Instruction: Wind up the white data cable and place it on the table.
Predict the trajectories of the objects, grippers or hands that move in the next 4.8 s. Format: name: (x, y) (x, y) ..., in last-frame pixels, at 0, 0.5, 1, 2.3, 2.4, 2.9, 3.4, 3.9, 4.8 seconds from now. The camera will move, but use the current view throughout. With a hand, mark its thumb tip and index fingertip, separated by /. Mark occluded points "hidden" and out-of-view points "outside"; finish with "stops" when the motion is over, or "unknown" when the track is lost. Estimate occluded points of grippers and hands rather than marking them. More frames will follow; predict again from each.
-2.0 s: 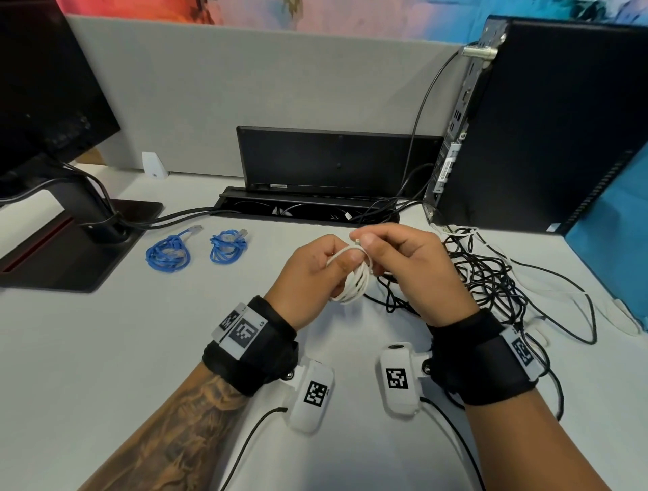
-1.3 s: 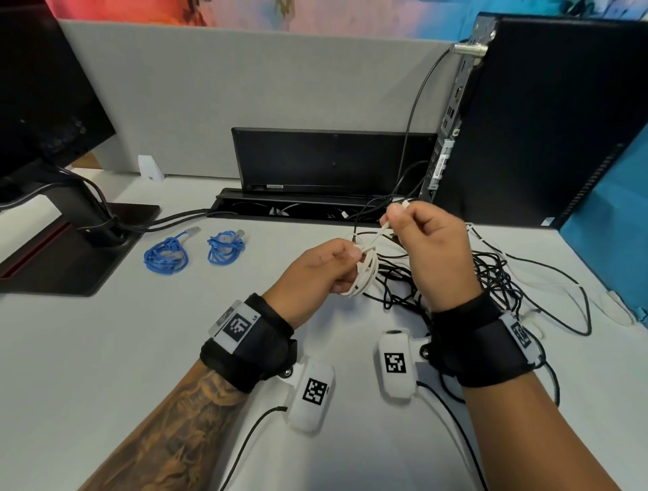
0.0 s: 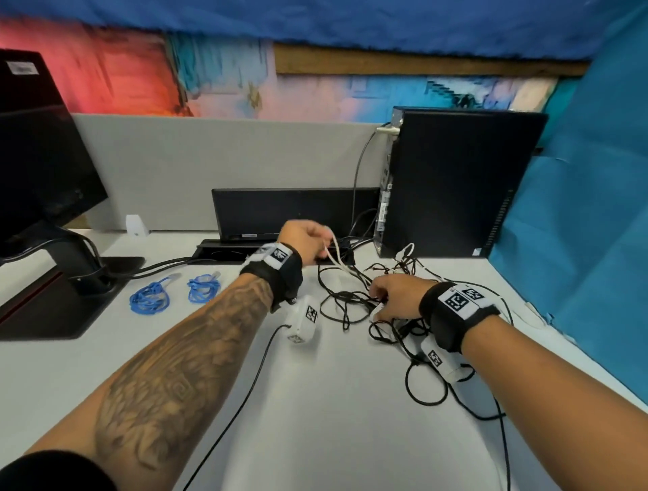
white data cable: (340, 259) (382, 199) (400, 156) (329, 199) (335, 211) (345, 283) (323, 236) (299, 253) (285, 255)
tangle of black cables: (390, 309) (402, 310) (414, 332) (381, 316) stops
white power adapter: (378, 312) (385, 322) (386, 327) hidden hidden hidden hidden hidden hidden
left hand: (322, 240)/(334, 237) (368, 159)/(379, 148) (380, 208)/(388, 214) (348, 238)/(354, 250) (352, 258)/(357, 269) (337, 241)/(344, 272) (308, 233)/(320, 238) (280, 223)/(290, 218) (263, 235)/(271, 226)
right hand: (374, 317)/(374, 297) (374, 220)/(376, 235) (378, 195)/(388, 178) (359, 233)/(343, 209) (355, 242)/(342, 238) (361, 229)/(353, 234) (334, 237)/(329, 246) (306, 272)/(305, 281) (290, 274)/(297, 291)

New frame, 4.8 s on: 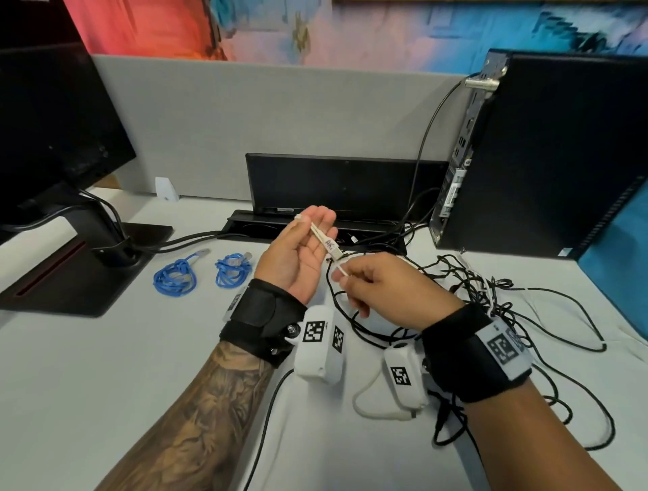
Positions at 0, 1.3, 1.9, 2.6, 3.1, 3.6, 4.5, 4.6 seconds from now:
white data cable: (330, 248) (308, 228) (347, 229) (346, 254) (307, 233) (360, 244) (340, 245) (337, 245)
left hand: (304, 220)/(315, 208) (281, 205)/(292, 194) (342, 228)/(364, 242) (341, 241)/(358, 261) (283, 208)/(297, 200) (357, 236)/(365, 266) (322, 222)/(334, 232) (320, 221)/(329, 228)
right hand: (336, 274)/(343, 297) (337, 272)/(334, 279) (378, 205)/(366, 213) (389, 197)/(376, 200) (321, 267)/(332, 287) (380, 215)/(369, 224) (355, 241)/(339, 237) (361, 245)/(343, 240)

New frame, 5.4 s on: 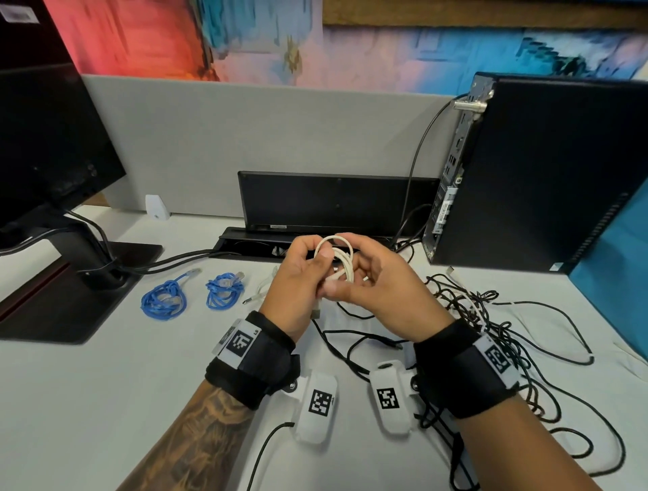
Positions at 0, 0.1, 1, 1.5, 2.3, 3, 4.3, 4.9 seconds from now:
white data cable: (337, 260) (345, 262) (344, 290) (368, 277) (346, 262) (339, 275) (255, 264) (254, 283)
tangle of black cables: (486, 329) (486, 329) (486, 329) (486, 329) (486, 329) (486, 329) (449, 334) (512, 390)
left hand: (328, 246)/(334, 247) (333, 250)/(340, 249) (349, 263)/(348, 276) (359, 261)/(369, 263) (337, 257)/(350, 246) (333, 258)/(337, 251) (242, 263)/(229, 259) (431, 326)/(422, 299)
right hand: (327, 282)/(331, 241) (338, 262)/(341, 239) (354, 248)/(354, 269) (393, 213)/(382, 233) (333, 275)/(342, 247) (355, 250)/(350, 256) (356, 339)/(366, 336) (411, 275)/(410, 276)

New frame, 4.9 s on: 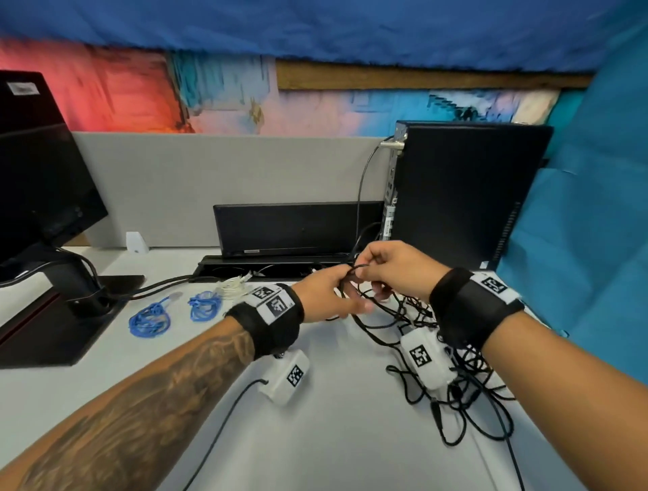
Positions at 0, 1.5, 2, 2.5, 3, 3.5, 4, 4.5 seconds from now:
white data cable: hidden (447, 222) (396, 192) (364, 195) (390, 170) (419, 123) (314, 137) (335, 185)
tangle of black cables: (425, 339) (442, 338) (441, 341) (412, 336) (388, 331) (422, 343) (382, 345) (352, 328)
white power adapter: hidden (421, 295) (418, 294) (356, 313) (382, 329) (409, 346) (410, 359) (408, 355)
left hand: (374, 308)/(368, 291) (374, 312)/(363, 244) (429, 204)/(431, 211) (367, 159)/(372, 190) (377, 112)/(385, 149) (408, 238)/(412, 242) (335, 145)/(351, 154) (348, 175)/(363, 184)
right hand: (357, 272)/(356, 273) (442, 148)/(440, 158) (389, 158)/(380, 156) (373, 203)/(364, 213) (350, 227)/(342, 237) (386, 136)/(381, 164) (393, 339)/(389, 335) (364, 251)/(356, 257)

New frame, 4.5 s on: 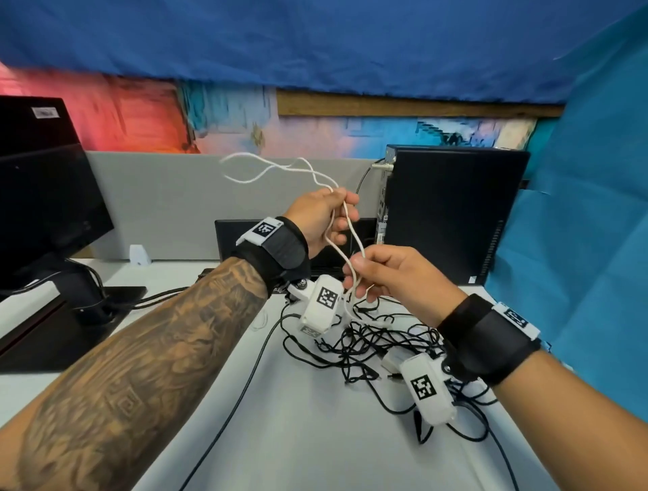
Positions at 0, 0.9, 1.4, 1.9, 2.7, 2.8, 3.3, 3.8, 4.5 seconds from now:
white data cable: (329, 202) (358, 268) (342, 294) (309, 280) (325, 293) (310, 294) (285, 292) (307, 309) (313, 314)
left hand: (341, 194)/(354, 202) (341, 242)/(359, 272) (342, 286)/(336, 294) (303, 279)/(315, 278) (315, 304)/(333, 309) (304, 293)/(319, 289) (283, 284)/(294, 277) (300, 294)/(313, 292) (312, 302)/(327, 321)
right hand: (354, 263)/(347, 268) (394, 253)/(384, 252) (350, 290)/(348, 291) (340, 283)/(334, 288) (345, 273)/(337, 269) (333, 287)/(324, 287) (306, 312)/(302, 324) (319, 305)/(303, 302) (333, 288)/(331, 295)

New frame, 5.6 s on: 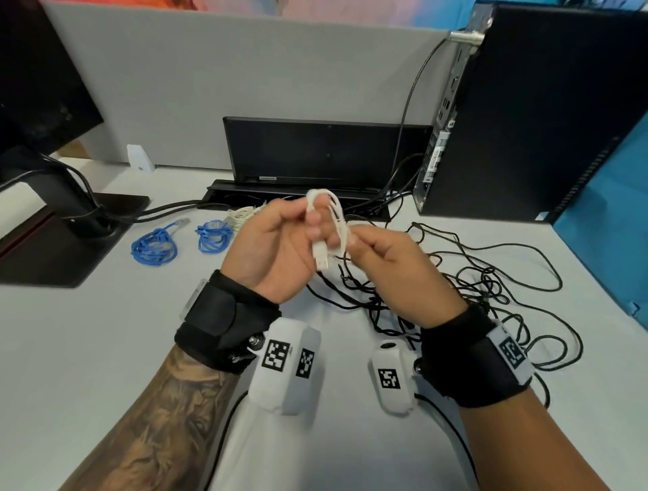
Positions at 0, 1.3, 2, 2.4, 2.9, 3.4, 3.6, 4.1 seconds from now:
white data cable: (327, 225) (345, 234) (350, 243) (357, 239) (352, 249) (358, 257) (363, 273) (381, 263)
left hand: (306, 201)/(325, 198) (324, 204)/(340, 228) (335, 215)/(351, 239) (350, 226)/(366, 236) (358, 233)/(363, 242) (368, 242)/(368, 242) (374, 253)/(379, 255) (379, 243)/(393, 260)
right hand: (347, 241)/(330, 251) (360, 230)/(343, 224) (369, 226)/(355, 219) (354, 230)/(356, 212) (368, 226)/(365, 227) (379, 217)/(369, 225) (425, 191)/(412, 204) (419, 191)/(404, 211)

